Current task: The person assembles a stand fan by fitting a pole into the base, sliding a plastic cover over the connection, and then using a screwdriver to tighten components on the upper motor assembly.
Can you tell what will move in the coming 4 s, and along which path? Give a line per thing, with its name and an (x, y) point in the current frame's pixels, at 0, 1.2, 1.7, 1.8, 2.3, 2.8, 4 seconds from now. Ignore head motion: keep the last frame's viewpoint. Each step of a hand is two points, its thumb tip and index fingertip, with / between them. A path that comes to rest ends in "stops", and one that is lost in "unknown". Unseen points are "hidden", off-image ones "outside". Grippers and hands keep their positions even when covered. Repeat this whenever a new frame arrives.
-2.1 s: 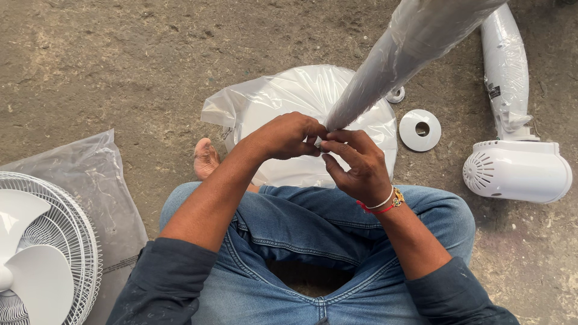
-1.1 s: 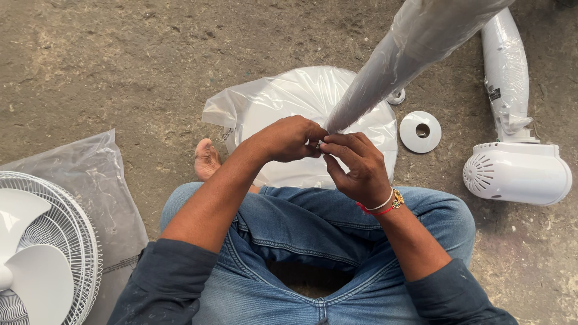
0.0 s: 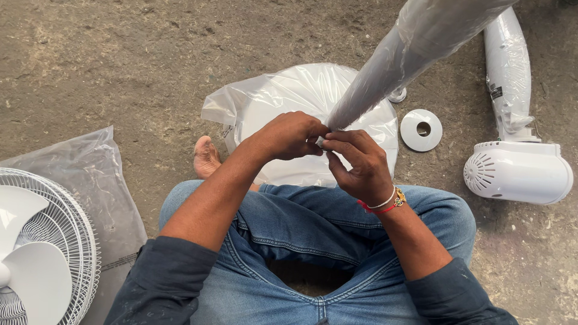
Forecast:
small dark-handled screwdriver: (322, 143) (342, 139) (354, 133) (355, 133) (355, 133) (358, 133) (412, 127)
left hand: (321, 155)/(326, 144) (308, 141)/(309, 141) (310, 141)/(306, 142) (310, 140)/(306, 143) (308, 141)/(305, 143) (312, 142)/(305, 142) (358, 156)/(361, 137)
right hand: (325, 153)/(325, 144) (353, 143)/(348, 136) (367, 134)/(364, 125) (367, 135)/(364, 125) (365, 134)/(364, 126) (368, 131)/(369, 122) (412, 137)/(410, 132)

